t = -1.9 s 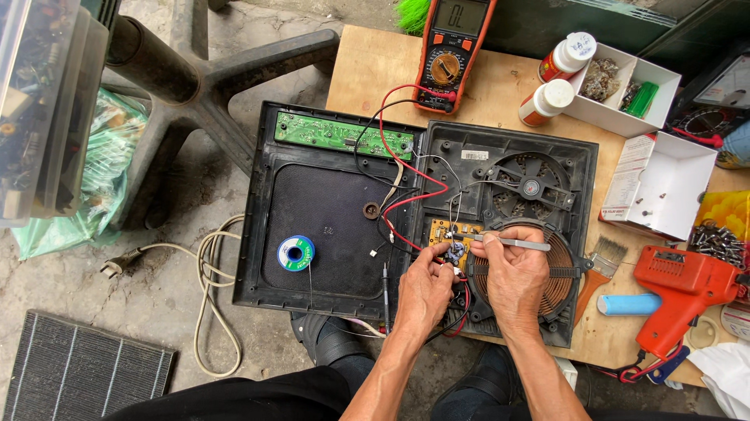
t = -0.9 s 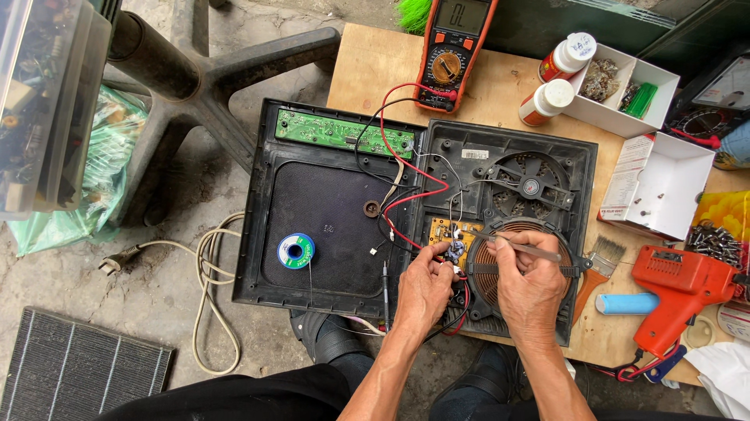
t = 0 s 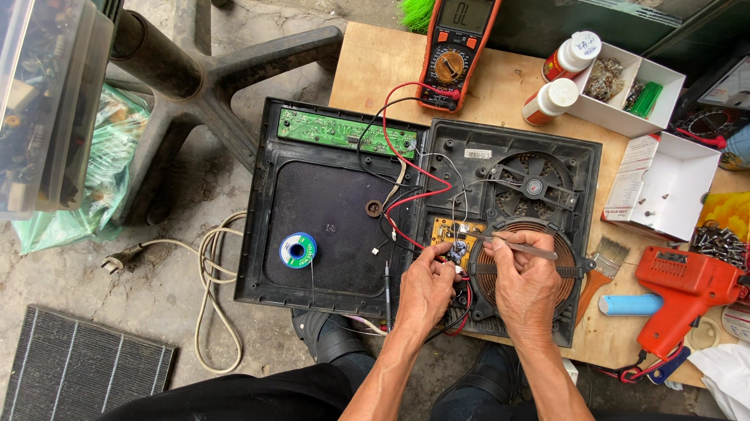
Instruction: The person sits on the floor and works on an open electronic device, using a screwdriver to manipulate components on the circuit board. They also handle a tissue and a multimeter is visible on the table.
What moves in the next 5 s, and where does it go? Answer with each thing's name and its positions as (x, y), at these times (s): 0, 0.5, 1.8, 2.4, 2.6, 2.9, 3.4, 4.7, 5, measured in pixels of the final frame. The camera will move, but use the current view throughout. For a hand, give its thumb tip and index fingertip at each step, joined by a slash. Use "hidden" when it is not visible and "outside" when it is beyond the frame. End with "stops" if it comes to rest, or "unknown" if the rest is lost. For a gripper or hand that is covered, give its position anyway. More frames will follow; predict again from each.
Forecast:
white tissue wad: (458, 269) (458, 270) (458, 269) (457, 270) (458, 270) (455, 270) (448, 264) (440, 262) (439, 261)
left hand: (450, 267)/(451, 248) (450, 267)/(452, 248) (450, 266)/(452, 248) (450, 266)/(451, 247) (450, 266)/(451, 247) (449, 267)/(450, 248) (439, 262)/(437, 244) (433, 259)/(434, 255) (431, 258)/(432, 255)

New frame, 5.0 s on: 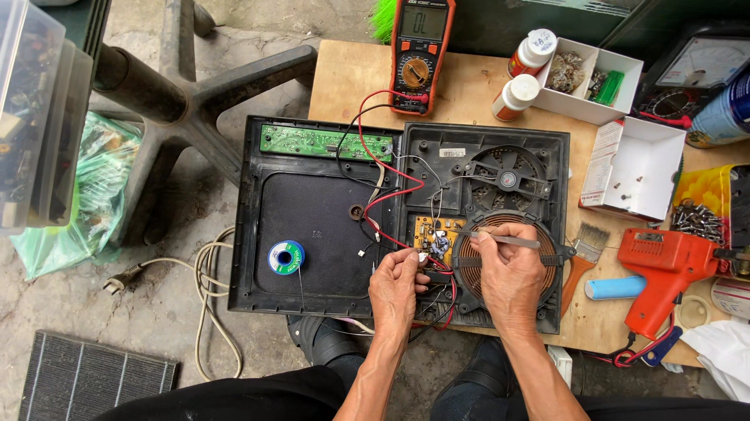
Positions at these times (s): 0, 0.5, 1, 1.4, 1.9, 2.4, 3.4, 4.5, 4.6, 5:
metal tweezers: (499, 237) (482, 238) (467, 245) (463, 244) (460, 248) (462, 250) (456, 247) (435, 252) (435, 254) (438, 262)
white tissue wad: (423, 257) (394, 255) (387, 264) (406, 272) (410, 272) (412, 272) (413, 272) (417, 274) stops
left hand: (415, 255)/(417, 252) (386, 258)/(387, 253) (378, 267)/(380, 261) (397, 270)/(397, 264) (402, 270)/(407, 266) (403, 270)/(407, 265) (405, 270)/(408, 266) (409, 271)/(411, 265) stops
right hand: (480, 235)/(491, 234) (466, 236)/(475, 234) (452, 245)/(461, 243) (450, 244)/(458, 242) (445, 250)/(451, 248) (446, 252)/(452, 248) (443, 250)/(447, 248) (432, 255)/(433, 255) (432, 255)/(431, 254) (434, 261)/(431, 257)

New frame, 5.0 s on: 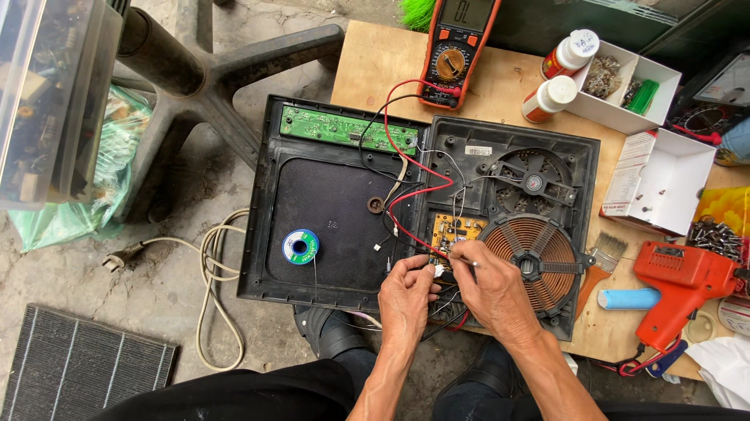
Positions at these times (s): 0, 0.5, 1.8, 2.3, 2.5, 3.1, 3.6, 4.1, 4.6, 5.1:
metal tweezers: (462, 261) (486, 248) (475, 248) (491, 245) (482, 244) (473, 247) (545, 237) (466, 158) (551, 295) (543, 309)
white tissue wad: (438, 270) (437, 272) (435, 271) (435, 275) (437, 275) (434, 273) (449, 272) (429, 256) (460, 259) (462, 267)
small white tissue scrap: hidden hidden hidden hidden hidden hidden (455, 213) (336, 272) stops
left hand: (431, 266)/(432, 261) (429, 267)/(430, 262) (429, 269)/(426, 260) (428, 271)/(428, 265) (429, 270)/(429, 264) (427, 269)/(427, 264) (439, 268)/(440, 267) (421, 262)/(424, 250) (449, 269)/(452, 258) (455, 278)/(456, 270)
right hand: (457, 260)/(456, 256) (471, 248)/(475, 246) (463, 249)/(467, 248) (473, 245)/(480, 246) (467, 245)/(472, 244) (458, 249)/(461, 248) (517, 233)/(535, 230) (427, 169)/(457, 152) (528, 292)/(547, 288) (521, 308)/(539, 305)

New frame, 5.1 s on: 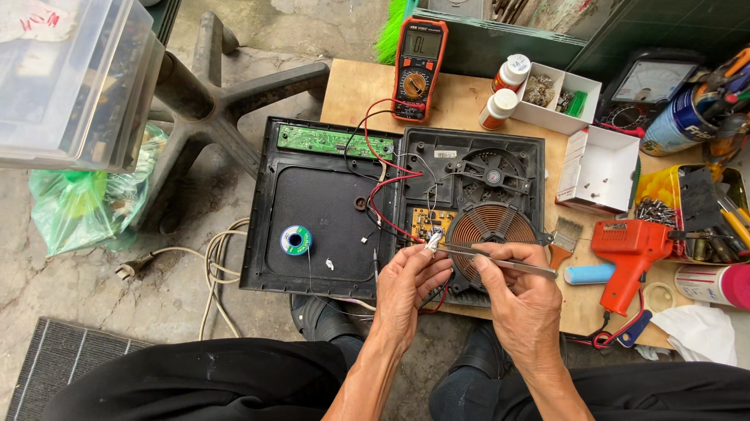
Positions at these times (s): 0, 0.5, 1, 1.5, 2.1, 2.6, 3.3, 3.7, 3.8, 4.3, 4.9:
metal tweezers: (497, 260) (497, 268) (612, 271) (627, 284) (592, 273) (497, 231) (476, 222) stops
white tissue wad: (434, 241) (434, 253) (526, 241) (544, 252) (512, 249) (450, 228) (442, 222) stops
left hand: (428, 250)/(430, 246) (429, 260)/(434, 256) (486, 304)/(485, 300) (480, 286)/(477, 287) (489, 288)/(480, 295) (502, 298)/(497, 303) (516, 309)/(514, 312) (511, 305)/(516, 311) (510, 304)/(517, 310) (506, 311)/(516, 313) (505, 310)/(505, 317)
right hand: (480, 261)/(494, 257) (482, 270)/(495, 264) (591, 258)/(618, 262) (612, 271)/(638, 278) (575, 264)/(596, 266) (483, 230)/(494, 227) (466, 222)/(472, 219) (469, 216)/(472, 215) (466, 220)/(467, 219) stops

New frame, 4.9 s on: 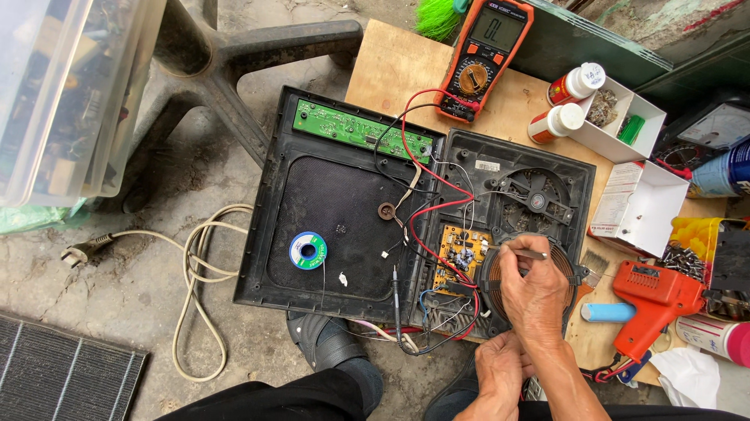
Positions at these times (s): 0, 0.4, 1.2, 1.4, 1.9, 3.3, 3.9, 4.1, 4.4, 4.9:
metal tweezers: (519, 251) (521, 253) (572, 273) (617, 293) (629, 295) (677, 318) (637, 295) (645, 297) (654, 300) (641, 301)
white tissue wad: (484, 246) (485, 244) (519, 249) (551, 256) (566, 257) (595, 270) (559, 257) (567, 255) (576, 258) (567, 260)
left hand: (520, 338)/(522, 348) (514, 325)/(524, 346) (466, 256)/(465, 256) (470, 243)/(464, 257) (473, 240)/(460, 254) (497, 275)/(492, 265) (473, 267)/(478, 275) (464, 239)/(472, 236) (458, 233)/(464, 239) (459, 237)/(470, 236)
right hand: (509, 252)/(511, 252) (510, 251)/(514, 252) (556, 263)/(564, 264) (602, 279)/(620, 286) (614, 283)/(634, 289) (660, 302)/(684, 314) (623, 282)/(644, 291) (631, 282)/(652, 292) (639, 285)/(659, 294) (628, 287)/(648, 295)

